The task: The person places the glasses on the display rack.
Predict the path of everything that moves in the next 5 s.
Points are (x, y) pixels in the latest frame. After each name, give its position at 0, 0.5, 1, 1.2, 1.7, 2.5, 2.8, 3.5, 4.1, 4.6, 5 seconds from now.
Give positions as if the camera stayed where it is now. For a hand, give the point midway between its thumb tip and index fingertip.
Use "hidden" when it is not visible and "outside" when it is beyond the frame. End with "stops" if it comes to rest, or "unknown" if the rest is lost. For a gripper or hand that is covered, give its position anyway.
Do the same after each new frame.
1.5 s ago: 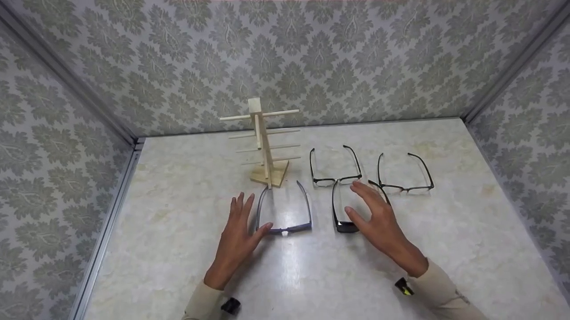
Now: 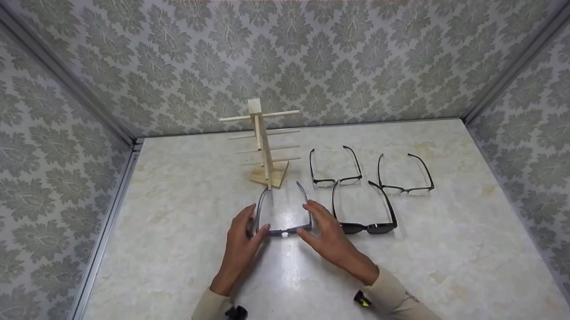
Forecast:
purple-framed sunglasses: (284, 231) (284, 231) (284, 231) (284, 231) (285, 232) (282, 229) (280, 225) (281, 214) (280, 206) (278, 198) (276, 194)
left hand: (257, 213) (259, 215) (260, 216) (261, 217) (262, 218) (259, 215) (256, 211) (255, 200) (255, 192) (252, 185) (251, 181)
right hand: (295, 215) (294, 215) (296, 212) (297, 212) (298, 214) (297, 211) (295, 206) (295, 195) (296, 187) (293, 179) (291, 176)

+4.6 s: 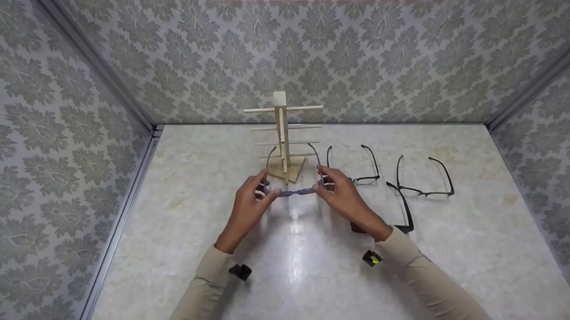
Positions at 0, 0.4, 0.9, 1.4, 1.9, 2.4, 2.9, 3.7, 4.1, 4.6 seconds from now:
purple-framed sunglasses: (295, 192) (293, 188) (290, 183) (288, 181) stops
left hand: (270, 177) (269, 173) (265, 168) (264, 166) (264, 164) (263, 163) (263, 163) (263, 164) (258, 162) (257, 180)
right hand: (311, 174) (309, 171) (306, 166) (304, 165) (304, 163) (303, 162) (302, 162) (302, 164) (306, 158) (327, 166)

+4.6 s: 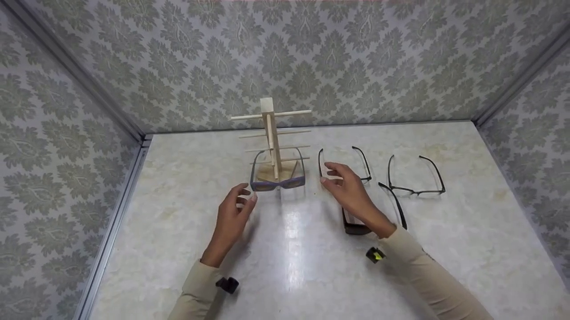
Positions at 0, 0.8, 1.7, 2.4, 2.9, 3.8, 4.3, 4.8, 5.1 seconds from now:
black sunglasses: (366, 228) (366, 228) (366, 228) (366, 228) (366, 228) (377, 228) (385, 231) (386, 233) (381, 232)
left hand: (248, 187) (276, 204) (308, 211) (326, 213) (340, 212) (345, 216) (346, 219) (342, 218) (337, 212)
right hand: (318, 169) (345, 182) (385, 192) (393, 206) (393, 213) (392, 217) (394, 217) (391, 215) (386, 212)

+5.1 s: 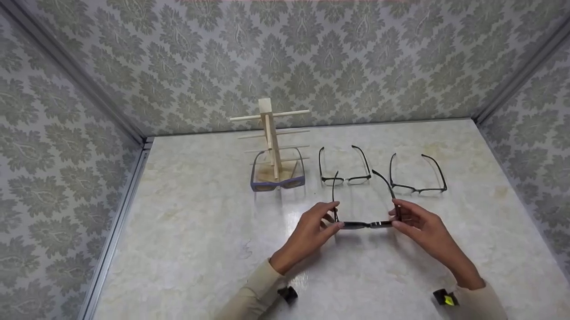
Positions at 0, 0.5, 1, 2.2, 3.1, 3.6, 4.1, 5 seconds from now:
black sunglasses: (368, 225) (356, 217) (345, 215) (318, 211) (301, 204) (294, 197) (288, 188) (280, 174)
left hand: (337, 211) (326, 205) (315, 203) (286, 200) (267, 191) (257, 184) (251, 174) (245, 159)
right hand: (386, 210) (374, 202) (363, 200) (337, 195) (322, 186) (314, 180) (308, 171) (303, 156)

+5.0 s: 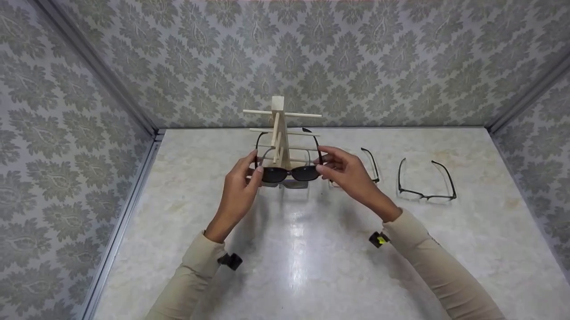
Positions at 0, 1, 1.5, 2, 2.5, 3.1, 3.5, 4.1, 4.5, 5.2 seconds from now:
black sunglasses: (289, 172) (283, 165) (278, 166) stops
left hand: (255, 156) (249, 147) (246, 147) (248, 147) (249, 148) (247, 151) (239, 160) (252, 185) (263, 192) (284, 197)
right hand: (313, 156) (306, 152) (302, 154) (303, 158) (302, 160) (304, 158) (314, 160) (332, 168) (345, 172) (363, 180)

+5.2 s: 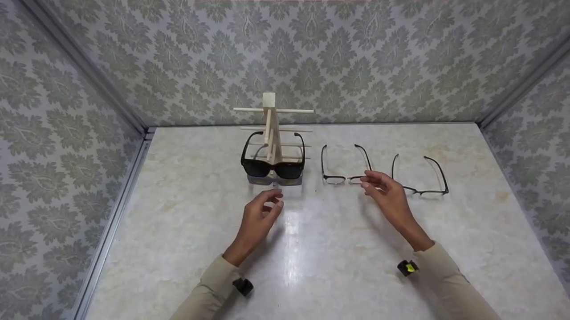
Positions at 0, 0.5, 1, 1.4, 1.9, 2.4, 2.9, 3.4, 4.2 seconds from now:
left hand: (278, 195) (290, 194) (305, 195) (313, 194) (320, 189) (324, 182) (325, 175) (326, 169) (326, 174)

